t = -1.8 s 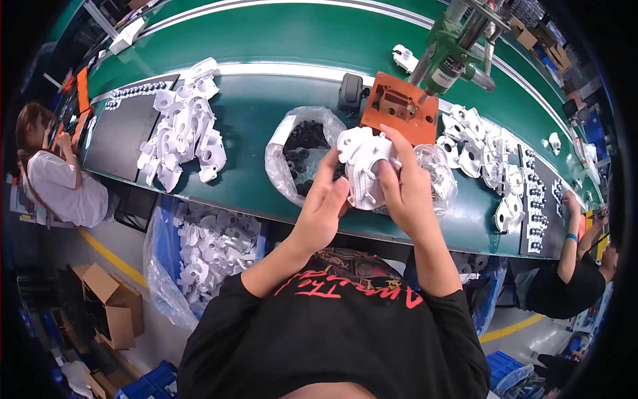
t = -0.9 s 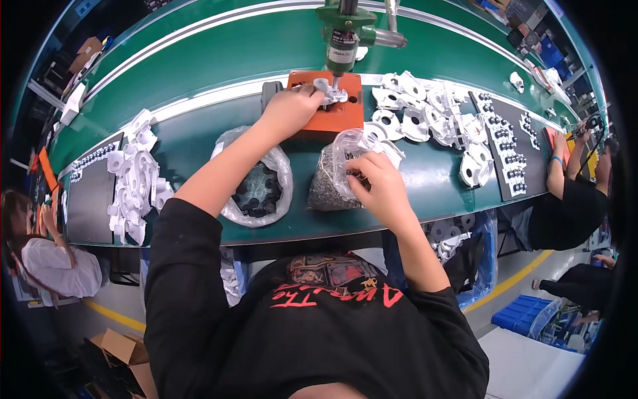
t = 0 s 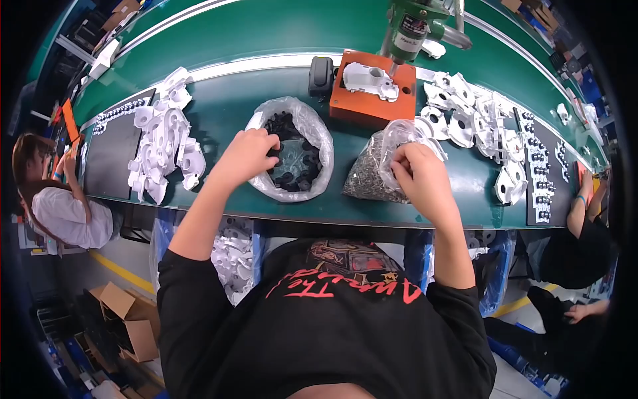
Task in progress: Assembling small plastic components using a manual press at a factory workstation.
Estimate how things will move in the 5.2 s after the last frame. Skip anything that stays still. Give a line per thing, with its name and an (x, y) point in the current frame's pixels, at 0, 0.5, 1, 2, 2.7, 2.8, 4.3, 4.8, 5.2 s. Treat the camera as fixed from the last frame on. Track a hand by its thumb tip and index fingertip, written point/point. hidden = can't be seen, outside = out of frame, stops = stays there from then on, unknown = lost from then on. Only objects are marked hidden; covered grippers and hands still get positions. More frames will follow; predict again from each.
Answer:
white plastic housing assembly: (370, 81) (370, 81) (370, 81) (370, 81) (370, 76) (370, 75) (330, 77) (368, 84) (338, 70)
metal press lever: (460, 14) (460, 14) (460, 14) (460, 14) (460, 14) (460, 14) (424, 66) hidden hidden
small black plastic wheel: hidden (275, 154) (359, 61) (381, 89) (381, 89) (381, 89) (381, 89) hidden hidden
small metal pin: hidden (398, 159) (418, 156) (421, 97) (390, 80) (390, 80) hidden hidden hidden
left hand: (274, 160)/(272, 149) (273, 161)/(272, 151) (357, 58)/(351, 60) (374, 70)/(361, 66) (371, 114)/(369, 93) (371, 114)/(369, 94) (369, 129)/(363, 97) (372, 90)/(368, 76) (384, 79)/(373, 57)
right hand: (397, 164)/(400, 158) (404, 163)/(405, 156) (422, 163)/(423, 157) (422, 98)/(423, 96) (393, 81)/(394, 79) (393, 81)/(394, 79) (419, 187)/(434, 175) (490, 9)/(477, 6) (485, 81)/(480, 68)

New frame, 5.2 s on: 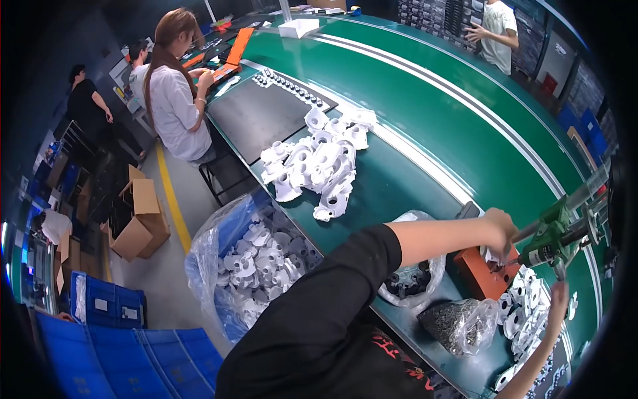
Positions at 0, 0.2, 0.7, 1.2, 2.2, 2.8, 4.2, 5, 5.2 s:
white plastic housing assembly: (493, 251) (498, 195) (569, 270) stops
white plastic housing with socket: hidden hidden hidden (350, 184) (436, 223) (461, 256) (462, 275) (503, 263) (496, 260)
white plastic cover plate: hidden hidden hidden (516, 323) (527, 328) (464, 283) (451, 291) hidden hidden
left hand: (500, 258)/(505, 235) (497, 211)/(492, 191) (419, 208)/(423, 175) (358, 198)/(365, 188) (439, 209)/(439, 200) (449, 245)/(471, 249) (439, 274)/(443, 265) (490, 264)/(492, 260) (485, 265)/(486, 260)
right hand: (553, 292)/(557, 280) (513, 324)/(527, 306) (523, 314)/(525, 312) (519, 317)/(525, 312) (533, 330)/(543, 313) (473, 292)/(485, 267) (432, 299)/(471, 274) (463, 329)/(469, 324) (466, 328)/(471, 323)

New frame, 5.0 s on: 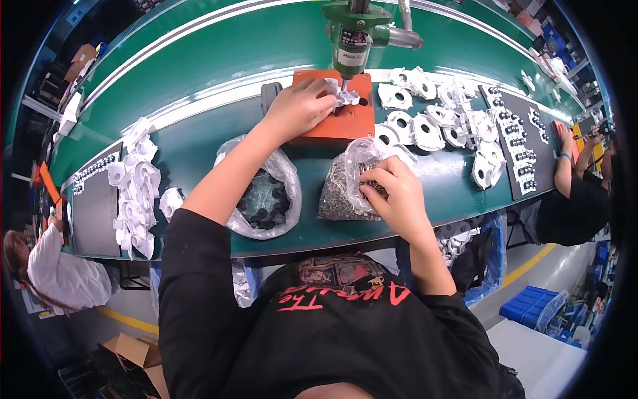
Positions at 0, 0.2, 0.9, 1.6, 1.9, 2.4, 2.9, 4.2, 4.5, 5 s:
white plastic housing with socket: (337, 95) (329, 100) (321, 101) (321, 101) (321, 101) (321, 101) (320, 99) (306, 100) (310, 98) (318, 96)
metal press lever: (406, 13) (406, 13) (406, 13) (406, 13) (406, 13) (406, 13) hidden hidden hidden outside
small black plastic wheel: hidden hidden (242, 202) (283, 107) (341, 92) (343, 94) (345, 97) hidden hidden (343, 98)
small metal pin: hidden hidden (365, 172) (402, 174) (429, 184) (413, 165) (425, 125) (355, 95) hidden hidden
left hand: (329, 109)/(327, 103) (327, 114)/(323, 109) (240, 208)/(236, 197) (282, 110)/(279, 109) (341, 84)/(334, 81) (339, 91)/(335, 83) (340, 123)/(333, 101) (343, 144)/(334, 111) (349, 142)/(340, 113) (343, 143)/(335, 111)
right hand: (367, 187)/(367, 178) (369, 183)/(368, 175) (372, 177)/(371, 173) (406, 172)/(409, 167) (432, 189)/(430, 181) (432, 173)/(425, 163) (431, 140)/(426, 125) (367, 109)/(357, 96) (375, 123)/(364, 101) outside

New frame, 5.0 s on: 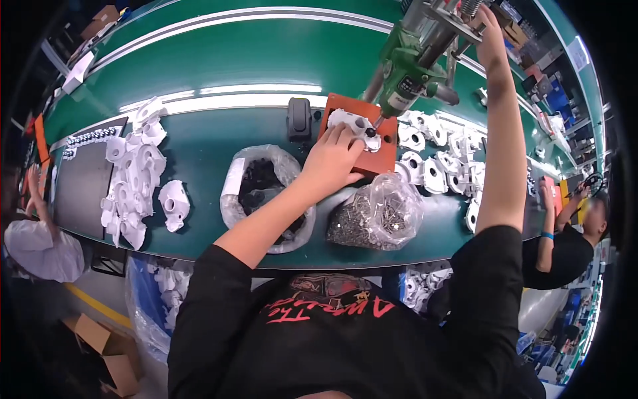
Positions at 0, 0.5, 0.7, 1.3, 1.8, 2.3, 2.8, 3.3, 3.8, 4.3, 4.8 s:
white plastic housing with socket: (354, 129) (347, 129) (354, 129) (367, 134) (337, 107) (259, 60) stops
white plastic housing with socket: (173, 204) (173, 204) (173, 204) (173, 204) (173, 204) (173, 204) (185, 200) (264, 194) (331, 237) (347, 213) (303, 160)
white plastic cover plate: hidden (479, 208) (479, 208) (479, 208) (477, 208) (478, 203) (500, 198) (390, 212) (342, 224) (338, 217) hidden
metal press lever: (454, 58) (490, 101) (449, 152) (453, 60) stops
small black plastic wheel: (370, 132) (370, 132) (370, 132) (370, 132) (335, 95) hidden hidden hidden hidden hidden hidden
left hand: (356, 173)/(356, 142) (351, 174)/(348, 144) (354, 174)/(353, 144) (355, 133)/(354, 114) (323, 105)/(327, 88) (268, 102)/(250, 87) (183, 207)/(189, 193) (249, 173)/(252, 163) (312, 205)/(313, 198) (290, 212)/(319, 192) (276, 179)/(272, 162)
right hand: (483, 20)/(475, 13) (579, 173)/(539, 182) (409, 254)/(428, 243) (474, 28)/(461, 26) (478, 209)/(483, 201) (478, 207)/(490, 203) (504, 211)/(506, 203) (410, 194)/(397, 174) (354, 225)/(346, 221) (369, 238)/(368, 223) (393, 217)/(396, 206)

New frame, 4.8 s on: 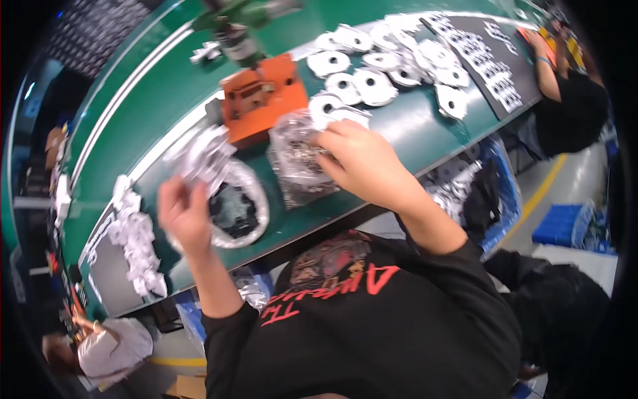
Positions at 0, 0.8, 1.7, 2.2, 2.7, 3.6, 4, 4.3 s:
white plastic housing with socket: (202, 160) (257, 88) (252, 100) stops
small black plastic wheel: hidden hidden hidden (225, 216) (223, 203) (260, 79) (261, 89) (261, 88)
small metal pin: hidden hidden (318, 152) (318, 152) (317, 152) (406, 115) (402, 122) (373, 102)
left hand: (196, 187)/(185, 176) (256, 106)/(247, 102) (238, 228)/(232, 223) (233, 215)/(227, 213) (218, 209)/(214, 205) (258, 80)/(257, 77) (261, 83)/(261, 81) (245, 94)/(241, 88)
right hand: (322, 157)/(318, 143) (318, 162)/(320, 155) (326, 154)/(321, 146) (325, 154)/(322, 148) (324, 156)/(321, 150) (411, 116)/(414, 111) (408, 125)/(411, 118) (377, 105)/(377, 97)

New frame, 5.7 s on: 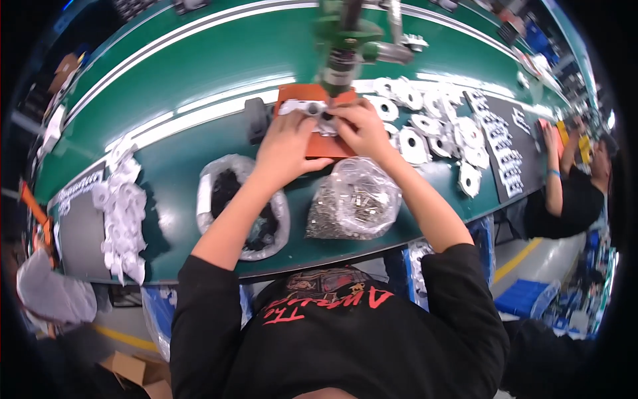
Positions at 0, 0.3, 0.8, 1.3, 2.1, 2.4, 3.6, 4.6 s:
white plastic housing with socket: (309, 114) (309, 112) (309, 116) (324, 113) (301, 112) (300, 105) (212, 147) (232, 57)
metal press lever: (395, 20) (395, 20) (391, 31) (447, 45) (467, 37) (463, 26) hidden hidden
left hand: (323, 158)/(313, 118) (313, 156)/(307, 117) (320, 159)/(308, 127) (331, 156)/(322, 123) (286, 105)/(281, 89) (281, 98)/(284, 78) (188, 152)/(175, 139) (135, 252)/(114, 253)
right hand: (337, 121)/(330, 112) (330, 128)/(322, 119) (393, 6)/(386, 5) unknown

